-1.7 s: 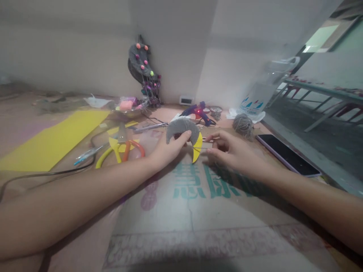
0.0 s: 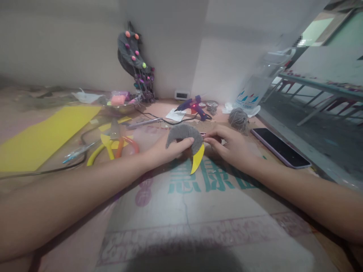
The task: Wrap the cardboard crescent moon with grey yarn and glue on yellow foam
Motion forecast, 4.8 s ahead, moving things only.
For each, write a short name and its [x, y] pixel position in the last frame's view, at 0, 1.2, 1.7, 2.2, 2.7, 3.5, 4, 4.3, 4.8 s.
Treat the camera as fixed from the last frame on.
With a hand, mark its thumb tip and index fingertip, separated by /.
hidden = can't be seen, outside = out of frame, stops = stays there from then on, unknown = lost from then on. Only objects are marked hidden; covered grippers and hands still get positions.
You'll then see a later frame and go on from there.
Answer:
yellow crescent wrapped in grey yarn: [192, 134] [192, 134] [194, 136] [204, 125] [208, 122] [194, 129] [192, 125] [193, 128] [192, 125]
left hand: [194, 139]/[193, 148] [193, 140]/[192, 147] [197, 143]/[196, 147] [203, 150]/[199, 153] [183, 128]/[182, 131] [199, 138]/[185, 150] [195, 133]/[182, 146] [197, 135]/[182, 148] [193, 131]/[185, 143]
right hand: [205, 138]/[205, 140] [204, 140]/[209, 141] [204, 138]/[204, 142] [212, 129]/[210, 134] [215, 124]/[213, 131] [205, 135]/[205, 142] [203, 138]/[204, 140] [204, 139]/[204, 141] [207, 133]/[203, 130]

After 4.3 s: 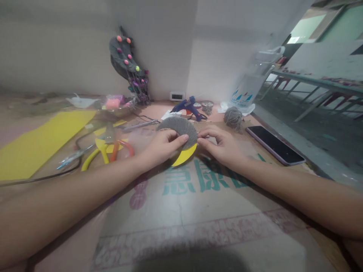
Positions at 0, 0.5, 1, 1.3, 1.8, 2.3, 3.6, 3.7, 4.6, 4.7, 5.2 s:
yellow crescent wrapped in grey yarn: [187, 128] [185, 125] [186, 125] [183, 133] [177, 126] [179, 127] [178, 130] [178, 131] [177, 124] [178, 126] [183, 137]
small dark thread snips: [190, 135] [190, 135] [190, 135] [190, 135] [190, 135] hidden hidden hidden hidden [204, 118] [208, 152]
left hand: [190, 136]/[176, 150] [187, 132]/[180, 144] [188, 132]/[182, 143] [194, 137]/[187, 141] [185, 129]/[182, 140] [188, 131]/[182, 144] [187, 135]/[179, 146] [187, 136]/[180, 146] [173, 124]/[174, 127] [174, 126]/[174, 130] [192, 144]/[185, 153]
right hand: [198, 139]/[198, 141] [200, 133]/[197, 130] [195, 144]/[200, 147] [203, 141]/[204, 144] [204, 134]/[208, 140] [201, 132]/[199, 135] [198, 140]/[194, 137] [204, 127]/[201, 129] [201, 124]/[194, 121] [208, 118]/[200, 118] [215, 153]/[204, 150]

